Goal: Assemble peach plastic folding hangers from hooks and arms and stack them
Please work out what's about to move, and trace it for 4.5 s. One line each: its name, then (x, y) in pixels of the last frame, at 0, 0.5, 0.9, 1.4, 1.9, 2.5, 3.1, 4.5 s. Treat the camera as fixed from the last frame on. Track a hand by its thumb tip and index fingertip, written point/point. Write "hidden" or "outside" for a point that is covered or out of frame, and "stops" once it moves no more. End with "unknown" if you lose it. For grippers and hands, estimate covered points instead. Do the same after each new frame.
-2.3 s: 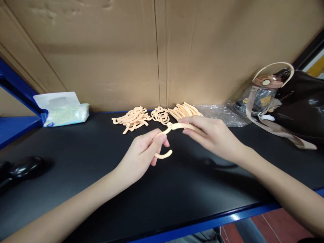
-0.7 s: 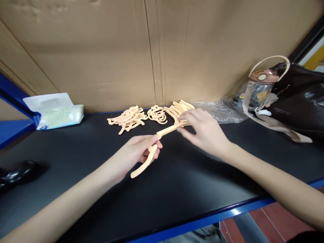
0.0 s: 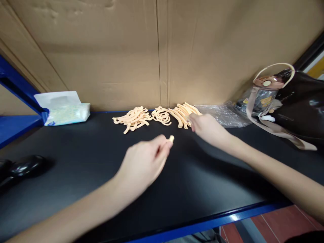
peach notched inner hanger arm: (170, 140) (130, 107) hidden hidden hidden hidden hidden hidden
left hand: (169, 143)/(162, 156) (136, 104)/(131, 107) (150, 121)/(148, 116) (168, 157)/(166, 139) stops

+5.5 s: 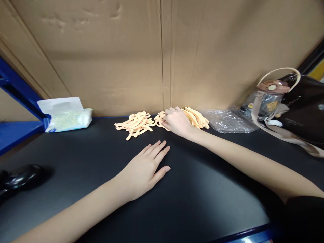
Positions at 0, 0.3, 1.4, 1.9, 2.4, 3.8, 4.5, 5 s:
peach plastic hanger hook: (162, 119) (161, 112) (176, 159) (174, 158) (173, 160) (174, 166) stops
peach notched inner hanger arm: hidden hidden hidden hidden hidden (130, 127) (128, 126) (168, 147)
left hand: (170, 168)/(170, 148) (170, 168)/(170, 148) (168, 167)/(163, 146) (167, 165)/(162, 145) unknown
right hand: (162, 120)/(166, 124) (163, 116)/(166, 120) (183, 166)/(184, 169) (182, 167)/(182, 168) (182, 167)/(180, 167) (189, 155)/(176, 151) (189, 156)/(177, 151) (186, 155)/(177, 146)

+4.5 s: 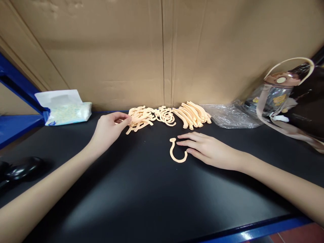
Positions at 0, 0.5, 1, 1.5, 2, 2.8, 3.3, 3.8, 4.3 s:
peach notched inner hanger arm: (128, 120) (168, 142) (170, 152) stops
peach notched inner hanger arm: hidden hidden hidden hidden hidden (131, 123) (132, 118) (173, 140) (171, 145)
left hand: (132, 119)/(131, 121) (154, 139)/(153, 142) (160, 156)/(156, 157) (145, 128)/(143, 131) (135, 123)/(134, 122) (132, 122)/(132, 124) (130, 117)/(129, 120) (153, 138)/(153, 139) unknown
right hand: (189, 150)/(177, 146) (187, 150)/(178, 141) (187, 150)/(178, 146) (188, 151)/(178, 147) (188, 151)/(179, 147) (188, 151)/(179, 147) (189, 151)/(179, 147) (194, 138)/(188, 135) (188, 144)/(182, 144)

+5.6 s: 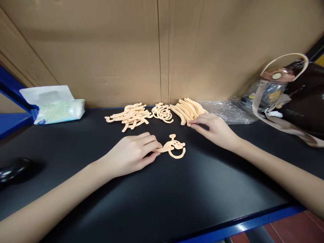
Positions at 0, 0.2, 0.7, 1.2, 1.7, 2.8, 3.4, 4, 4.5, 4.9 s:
peach plastic hanger hook: (173, 156) (173, 156) (173, 156) (173, 156) (173, 156) (173, 156) (173, 156) (173, 156) (178, 168) (184, 155)
peach curved outer hanger arm: hidden hidden hidden (188, 101) (189, 100) (171, 133) (169, 138) (168, 131) (160, 127) (164, 132)
peach curved outer hanger arm: hidden hidden hidden hidden (191, 104) (167, 140) (171, 142) (168, 139) (162, 135) (164, 141)
left hand: (158, 152)/(160, 151) (160, 153)/(161, 150) (158, 151)/(160, 150) (158, 151)/(159, 151) (158, 150)/(160, 151) (161, 145)/(160, 134) (154, 137)/(157, 133) (152, 139)/(155, 138) (150, 138)/(152, 130) (150, 141)/(154, 139)
right hand: (193, 126)/(189, 126) (199, 115)/(197, 112) (187, 106)/(193, 99) (192, 109)/(192, 101) (193, 106)/(193, 101) (174, 141)/(172, 134) (179, 137)/(173, 130) (184, 144)/(180, 143) (184, 149)/(173, 150) (186, 155)/(187, 158)

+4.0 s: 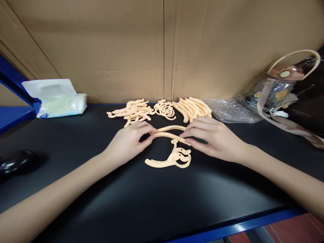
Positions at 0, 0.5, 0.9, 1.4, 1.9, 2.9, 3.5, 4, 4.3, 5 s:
peach plastic hanger hook: (180, 165) (180, 165) (187, 152) (194, 145) (186, 140) (186, 115) (185, 114) (182, 119) (179, 126) (171, 136)
peach notched inner hanger arm: (168, 163) (168, 163) (168, 163) (168, 163) (177, 173) (178, 190) stops
peach notched inner hanger arm: (171, 157) (171, 157) (171, 157) (171, 157) (183, 156) (188, 170) stops
peach curved outer hanger arm: (171, 128) (163, 124) (167, 129) (167, 129) (167, 129) (167, 129) (163, 131) stops
peach curved outer hanger arm: (171, 136) (164, 132) (166, 138) (164, 141) (163, 140) (167, 142) (165, 141) (172, 151) (171, 151) (167, 154)
left hand: (155, 135)/(157, 134) (152, 134)/(154, 126) (152, 138)/(156, 136) (157, 141)/(159, 137) (179, 182)/(184, 166) (159, 140)/(164, 139) (156, 143)/(155, 140) (157, 145)/(162, 145) (159, 142)/(164, 142) (159, 136)/(166, 134)
right hand: (188, 141)/(183, 140) (186, 146)/(175, 147) (188, 152)/(190, 155) (203, 148)/(210, 149) (194, 143)/(207, 148) (189, 133)/(194, 134) (187, 133)/(191, 136) (185, 139)/(187, 144) (184, 145)/(185, 149) (181, 149)/(186, 152)

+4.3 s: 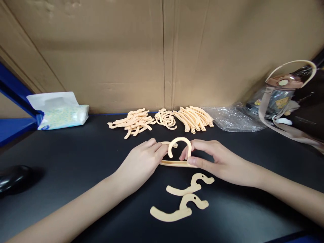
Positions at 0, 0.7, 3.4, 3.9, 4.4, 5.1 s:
peach plastic hanger hook: (181, 139) (174, 148) (181, 132) (181, 130) (179, 134) (185, 127)
peach curved outer hanger arm: (165, 143) (165, 143) (185, 144) (184, 144) (184, 145) (199, 157)
peach curved outer hanger arm: (173, 163) (170, 167) (145, 163) (145, 163) (145, 163) (154, 163)
left hand: (161, 154)/(166, 154) (161, 148)/(168, 146) unknown
right hand: (187, 159)/(188, 163) (184, 162)/(189, 165) (187, 148)/(191, 152) (187, 147)/(192, 152) (187, 150)/(187, 151) (192, 142)/(195, 147)

